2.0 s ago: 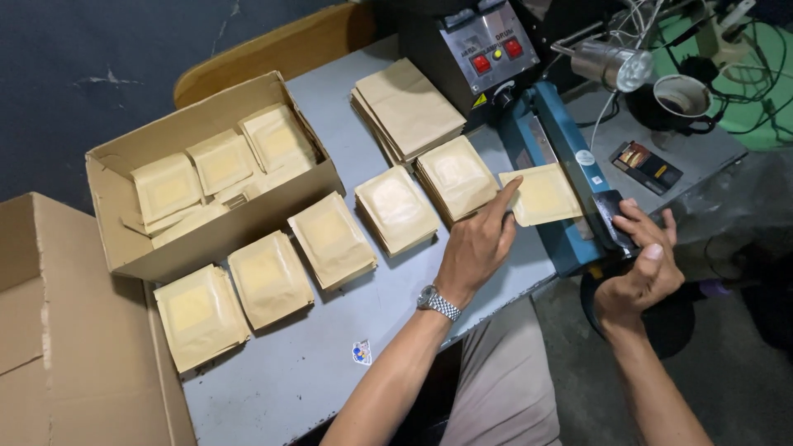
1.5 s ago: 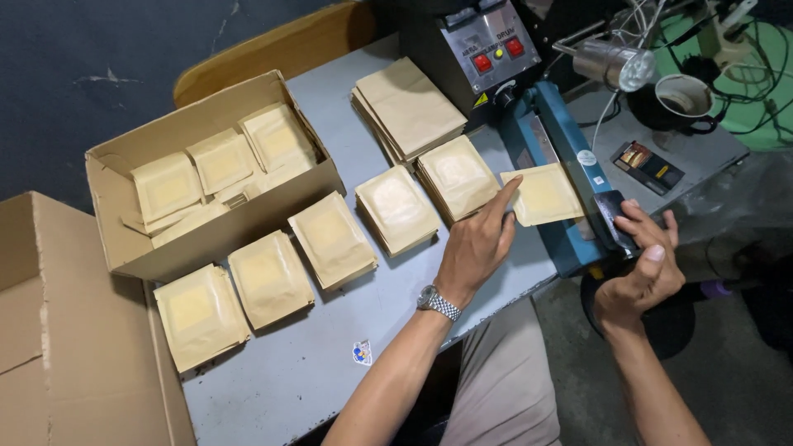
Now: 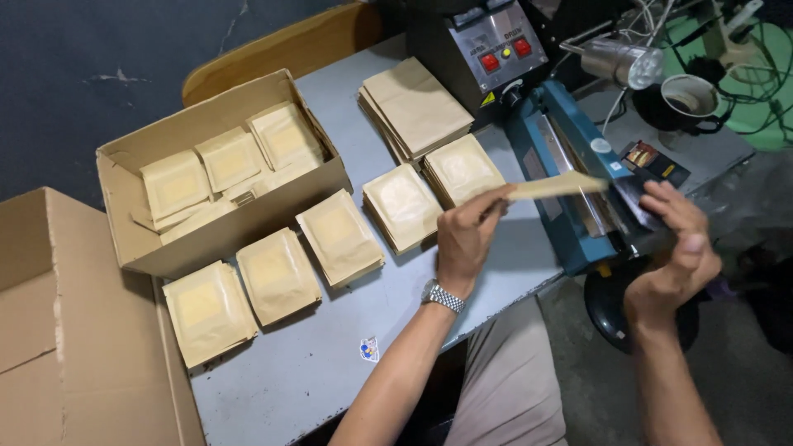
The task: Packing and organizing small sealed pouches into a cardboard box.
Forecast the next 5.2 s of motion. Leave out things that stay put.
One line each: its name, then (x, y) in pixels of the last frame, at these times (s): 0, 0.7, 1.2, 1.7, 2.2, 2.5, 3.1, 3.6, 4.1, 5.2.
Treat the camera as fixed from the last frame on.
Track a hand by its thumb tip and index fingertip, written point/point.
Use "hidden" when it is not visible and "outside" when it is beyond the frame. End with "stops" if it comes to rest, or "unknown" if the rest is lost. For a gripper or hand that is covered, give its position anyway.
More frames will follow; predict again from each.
small kraft paper pouch: (555, 186) (530, 177) (556, 187) (550, 184) stops
blue heat sealer lever with black handle: (597, 159) (602, 145) (606, 143) (594, 160) (588, 162) stops
left hand: (510, 207)/(509, 185) (496, 186)/(499, 177) (552, 229)/(535, 184) (537, 216)/(524, 176) (531, 212)/(515, 172) (518, 202)/(511, 166) (516, 204)/(508, 166) (514, 203)/(504, 163) (513, 203)/(500, 160) (512, 205)/(504, 167)
right hand: (697, 239)/(649, 204) (714, 206)/(654, 182) (679, 181)/(655, 179) (649, 220)/(634, 206) (645, 228)/(627, 216) stops

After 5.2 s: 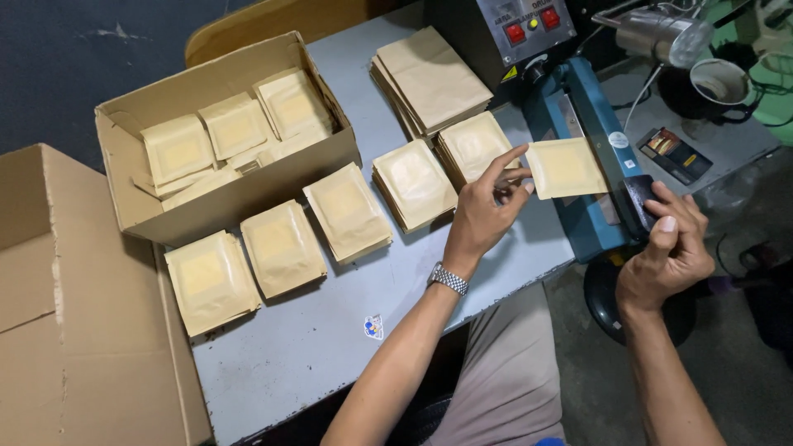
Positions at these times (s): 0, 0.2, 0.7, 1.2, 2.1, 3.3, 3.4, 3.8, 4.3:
small kraft paper pouch: (566, 167) (567, 167) (565, 169) (568, 165) (566, 169) (392, 254) (386, 263) (358, 325) (351, 329)
blue heat sealer lever with black handle: (612, 149) (612, 148) (613, 149) (612, 148) (612, 150) (649, 171) stops
left hand: (530, 187)/(524, 146) (530, 187)/(525, 146) (528, 188)/(531, 157) (541, 196)/(545, 166) (548, 210)/(554, 171) (400, 300)/(369, 280) (393, 310)/(361, 289) (339, 351)/(327, 325) (304, 328)/(322, 343)
right hand: (669, 218)/(646, 206) (669, 218)/(646, 206) (669, 216)/(647, 207) (667, 217)/(648, 206) (667, 217)/(650, 204) (481, 298)/(481, 262) (440, 298)/(440, 250) (346, 302)/(360, 291) (353, 291)/(360, 293)

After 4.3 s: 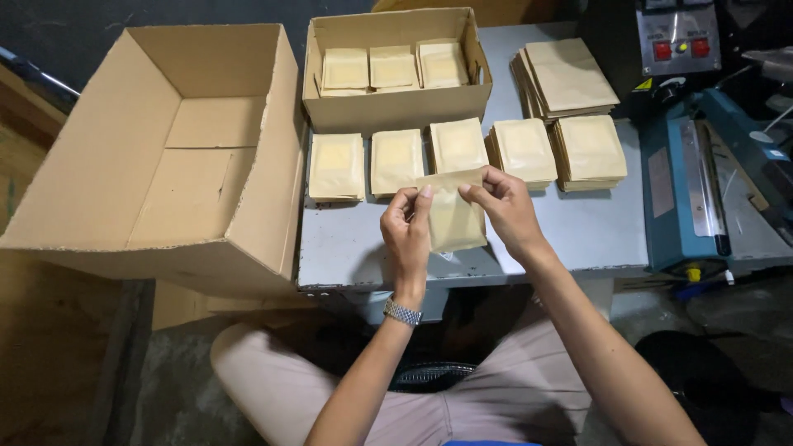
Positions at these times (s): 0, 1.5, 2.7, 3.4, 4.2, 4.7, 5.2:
small kraft paper pouch: (454, 211) (433, 101) (447, 83) (427, 45) stops
left hand: (428, 186)/(432, 207) (409, 63)/(418, 93) (432, 99)/(409, 115) (414, 81)/(411, 109) (411, 84)/(404, 108) (411, 85)/(402, 98) (418, 88)/(405, 101)
right hand: (462, 188)/(467, 193) (447, 56)/(444, 62) (465, 78)/(465, 82) (451, 78)/(450, 64) (451, 75)/(448, 102) (451, 76)/(445, 99) (454, 73)/(448, 94)

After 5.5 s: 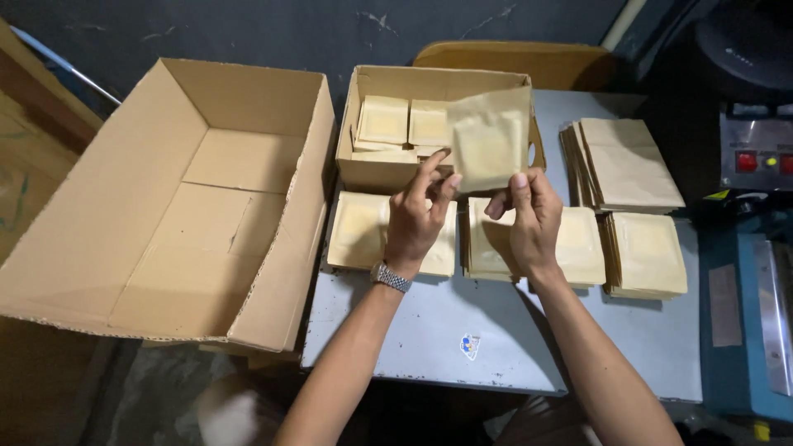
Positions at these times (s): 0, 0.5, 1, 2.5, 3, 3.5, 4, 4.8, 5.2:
small kraft paper pouch: (489, 139) (503, 191) (468, 204) (493, 203) (477, 164) (468, 149) (471, 148) (476, 154) (479, 154)
left hand: (458, 177)/(447, 151) (469, 186)/(465, 173) (448, 173)/(446, 188) (489, 206)/(459, 210) (469, 185)/(451, 171) (446, 172)/(442, 161) (439, 169)/(448, 164) (439, 172)/(450, 165) (450, 173)/(455, 175)
right hand: (521, 173)/(503, 189) (492, 182)/(487, 176) (479, 198)/(487, 192) (504, 172)/(502, 175) (491, 182)/(492, 182) (487, 183)/(491, 172) (517, 171)/(503, 163) (520, 173)/(503, 168) (519, 175)/(504, 171)

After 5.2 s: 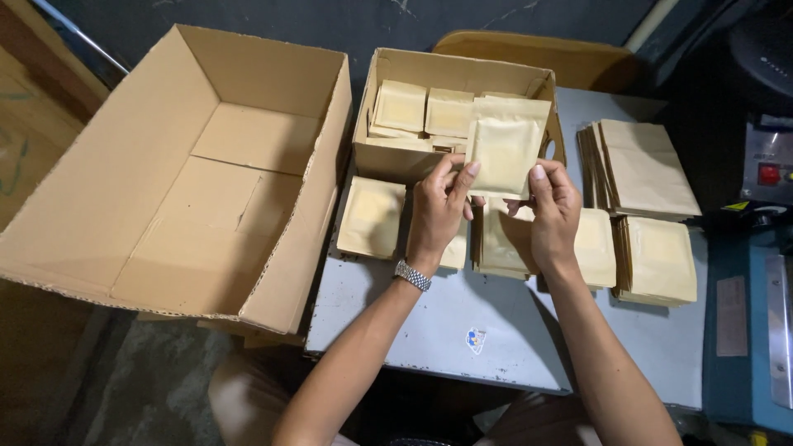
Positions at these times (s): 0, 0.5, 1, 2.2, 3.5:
small kraft paper pouch: (506, 147) (515, 178) (493, 177) (502, 204) (502, 208)
left hand: (477, 164)/(480, 167) (510, 186)/(505, 197) (475, 167)/(469, 165) (497, 181)/(481, 191) (492, 178)/(469, 203)
right hand: (542, 171)/(526, 167) (504, 190)/(504, 160) (489, 187)/(501, 186) (509, 175)/(510, 177) (524, 172)/(530, 206)

